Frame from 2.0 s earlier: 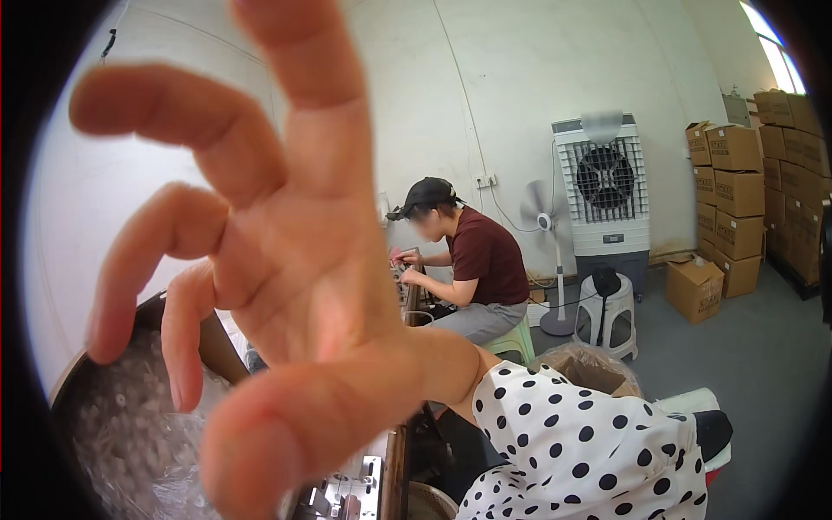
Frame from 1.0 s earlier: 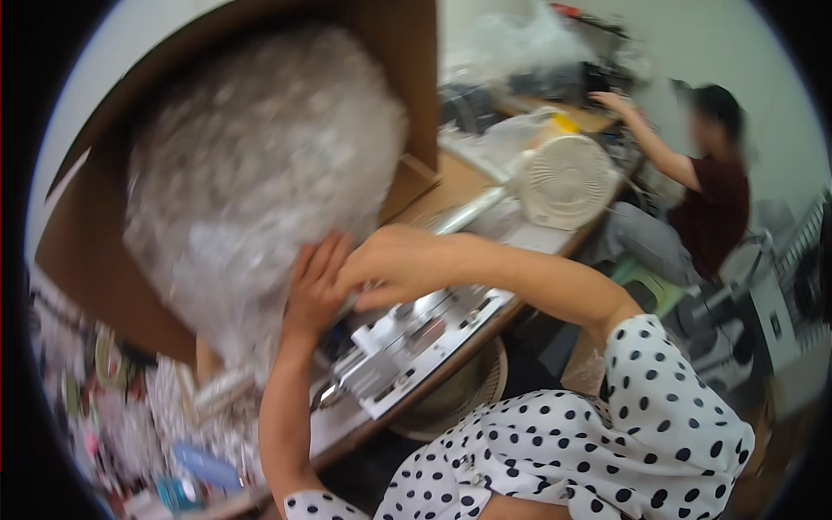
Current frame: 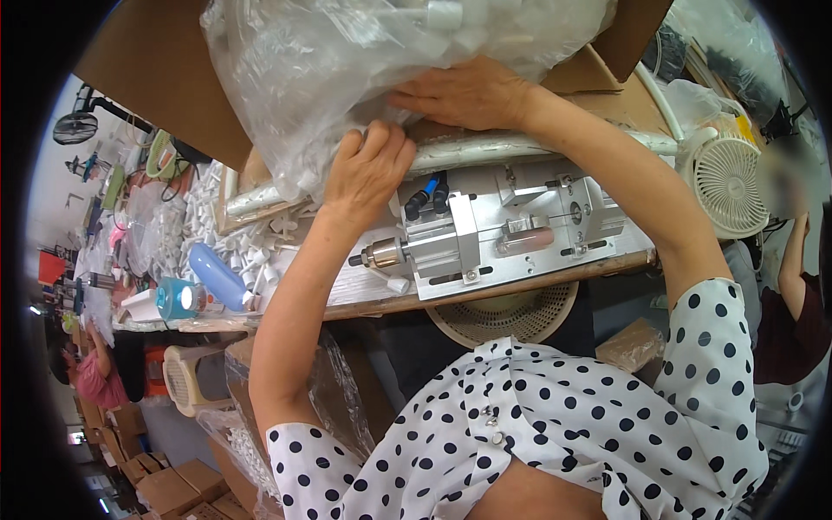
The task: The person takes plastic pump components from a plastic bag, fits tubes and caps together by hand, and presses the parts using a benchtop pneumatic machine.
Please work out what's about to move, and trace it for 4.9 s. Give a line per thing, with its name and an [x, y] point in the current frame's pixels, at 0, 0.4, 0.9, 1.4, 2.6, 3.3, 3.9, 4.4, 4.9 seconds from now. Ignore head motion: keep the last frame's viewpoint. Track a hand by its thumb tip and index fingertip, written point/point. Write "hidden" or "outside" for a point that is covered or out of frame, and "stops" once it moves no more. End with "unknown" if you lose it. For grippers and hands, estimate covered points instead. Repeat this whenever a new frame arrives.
clear plastic bag of white parts: [377, 65] [318, 145] [334, 115] [368, 72] [284, 35] [326, 46] [347, 51] [374, 30] [501, 8]
open brown cardboard box: [338, 58] [338, 58] [338, 58] [338, 58] [338, 58] [365, 53] [360, 56] [376, 38] outside
left hand: [392, 163]/[403, 143] [396, 150]/[402, 144] [409, 157]/[411, 152] [333, 123]/[357, 93] [349, 124]/[356, 101] [440, 175]/[413, 145] [442, 179]/[415, 160] [449, 183]/[428, 167] [281, 254]/[273, 245]
right hand: [431, 106]/[386, 101] [439, 106]/[399, 95] [442, 114]/[408, 107] [438, 86]/[396, 80] [391, 64]/[331, 67] [416, 114]/[349, 84] [404, 111]/[369, 78] [407, 78]/[376, 49] [413, 67]/[385, 53]

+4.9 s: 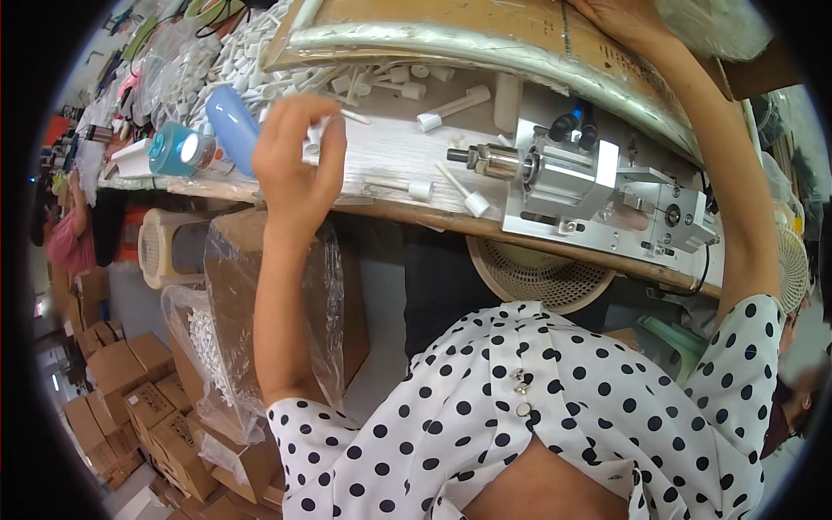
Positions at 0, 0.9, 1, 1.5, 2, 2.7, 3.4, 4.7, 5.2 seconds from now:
clear plastic bag of white parts: [715, 23] [694, 32] stops
plastic-lined cardboard box: [286, 312] [286, 312] [286, 312] [286, 312] [275, 330] [317, 333] [340, 357] [337, 396] [337, 396]
white plastic cap with stem: [467, 195] [467, 195] [467, 195] [467, 195] [467, 195] [467, 195] [467, 195] [439, 189] [434, 191]
small bunch of white stemmed caps: hidden [438, 116] [434, 127] [329, 206] [309, 352] [399, 381] [402, 402] [393, 315] [381, 279]
left hand: [347, 123]/[345, 107] [440, 124]/[431, 110] [431, 130]/[425, 114] [327, 219]/[317, 211] [312, 356]/[301, 359] [391, 391]/[387, 383] [400, 409]/[396, 401] [408, 311]/[400, 324] [403, 275]/[394, 285]
right hand: outside [549, 15]/[546, 8] [542, 12]/[534, 2] outside outside outside outside [447, 228]/[444, 213] [457, 231]/[438, 213]

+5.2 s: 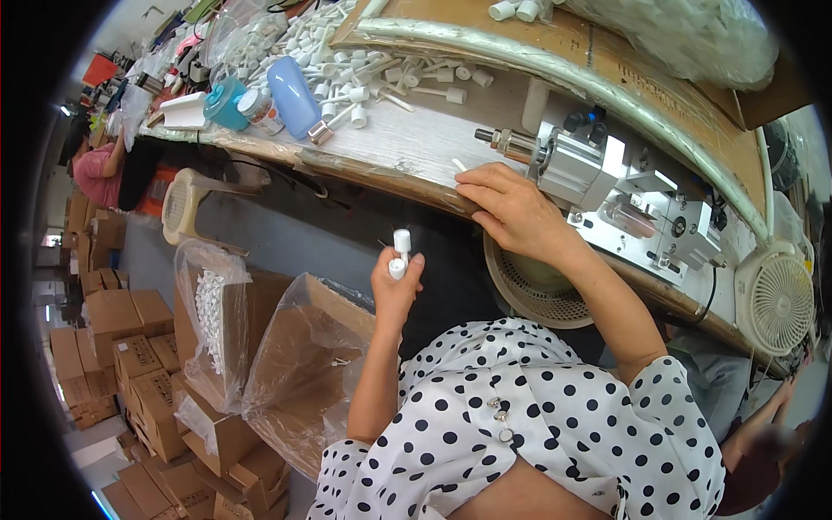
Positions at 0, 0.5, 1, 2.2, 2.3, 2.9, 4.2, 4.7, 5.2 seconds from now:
white plastic cap with stem: [463, 169] [616, 193] [718, 225] [681, 226] [676, 227] [629, 255] [595, 301] hidden hidden
small bunch of white stemmed caps: [399, 255] [427, 147] [432, 99] [647, 175] [648, 176] [606, 192] [594, 248] [564, 239] [570, 237]
left hand: [420, 254]/[410, 263] [457, 150]/[451, 142] [463, 104]/[454, 107] [665, 191]/[654, 182] [674, 198]/[664, 193] [630, 201]/[626, 199] [606, 259]/[602, 245] [594, 235]/[591, 234] [601, 239]/[597, 229]
right hand: [478, 211]/[464, 190] [669, 244]/[668, 233] [729, 229]/[731, 217] [703, 233]/[700, 221] [699, 233]/[695, 221] [635, 285]/[649, 265] [646, 234]/[620, 219] [623, 246]/[628, 228] [624, 247]/[636, 223]

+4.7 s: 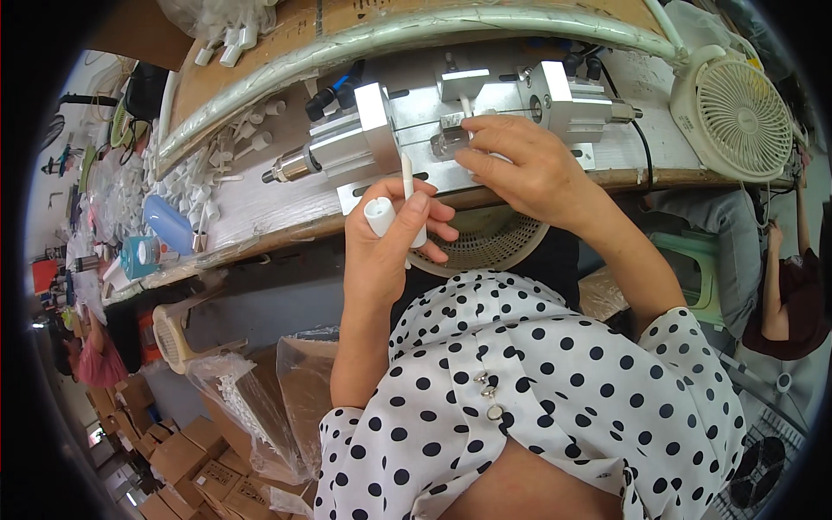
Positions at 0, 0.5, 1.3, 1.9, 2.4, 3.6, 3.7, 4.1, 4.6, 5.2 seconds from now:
small bunch of white stemmed caps: [394, 217] [403, 208] [430, 201] [397, 226] hidden hidden hidden hidden hidden hidden
white plastic cap with stem: hidden hidden hidden hidden hidden [491, 176] [487, 216] hidden hidden hidden
white plastic cap with stem: hidden hidden hidden hidden hidden [255, 146] [267, 138] [240, 199] [217, 252] [339, 106]
left hand: [420, 193]/[430, 187] [432, 191]/[438, 177] [450, 169]/[462, 156] [410, 229]/[418, 203] [444, 227]/[469, 161] [268, 164]/[255, 157] [277, 139]/[255, 138] [262, 205]/[249, 196] [236, 270]/[221, 244] [258, 181]/[234, 160]
right hand: [485, 172]/[470, 153] [475, 178]/[469, 144] [490, 180]/[486, 158] [497, 168]/[490, 152] [467, 235]/[454, 198] [513, 201]/[488, 182] [513, 233]/[489, 211] [508, 242]/[491, 224] [489, 245]/[474, 233] [371, 123]/[353, 115]

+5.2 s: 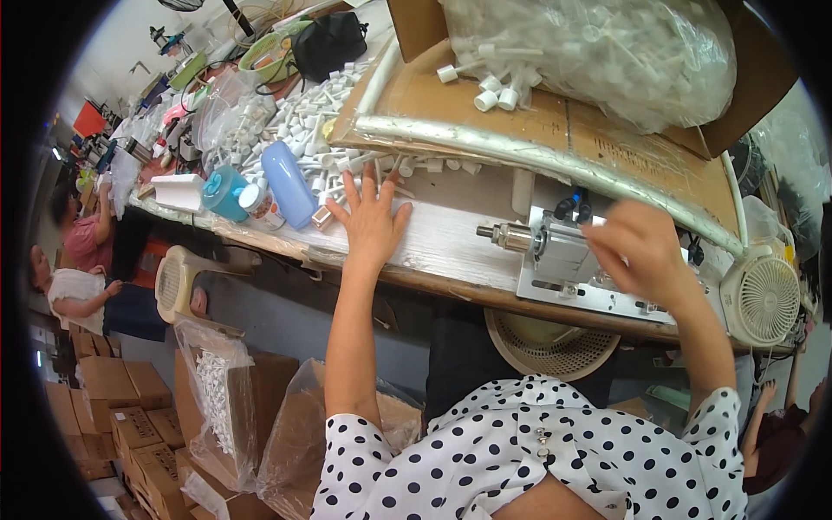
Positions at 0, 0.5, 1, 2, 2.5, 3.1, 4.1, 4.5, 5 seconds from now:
clear plastic bag of white parts: [598, 58] [598, 58] [598, 58] [612, 27] [615, 30] [622, 37] [612, 40] [621, 42] [610, 44]
left hand: [405, 208]/[393, 174] [404, 199]/[389, 177] [425, 178]/[426, 161] [599, 12]/outside [618, 15]/[611, 7] outside [628, 89]/[665, 81] [621, 35]/[656, 31] [624, 39]/[660, 35]
right hand: [597, 243]/[598, 234] [452, 94]/[447, 79] [584, 148]/[573, 143] [703, 48]/[705, 50] [720, 27]/[717, 26] [674, 67]/[656, 32] [668, 63]/[661, 44] [657, 112]/[653, 104] [637, 102]/[640, 95]

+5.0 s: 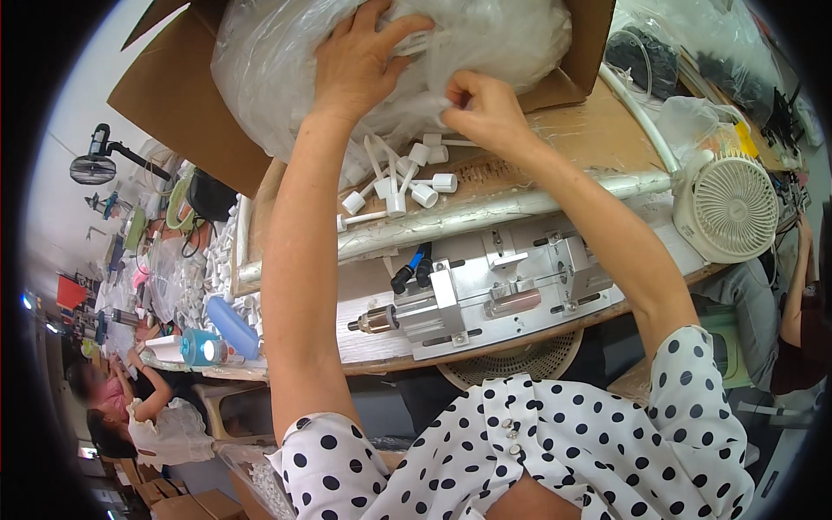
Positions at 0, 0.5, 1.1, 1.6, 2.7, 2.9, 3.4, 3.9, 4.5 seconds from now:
clear plastic bag of white parts: [390, 71] [388, 78] [387, 72] [391, 74] [390, 88] [395, 85] [425, 79] [420, 94] [427, 128]
left hand: [399, 56]/[426, 22] [408, 66]/[424, 33] [408, 78]/[430, 38] [411, 79]/[432, 35] [415, 94]/[433, 46] [422, 100]/[428, 51] [448, 118]/[407, 85] [451, 167]/[463, 127] [449, 157]/[461, 125]
right hand: [447, 111]/[451, 99] [470, 111]/[463, 101] [447, 123]/[451, 117] [461, 131]/[461, 114] [490, 101]/[467, 92] [489, 104]/[471, 94] [632, 99]/[624, 95] [516, 129]/[492, 104] [527, 91]/[506, 64]

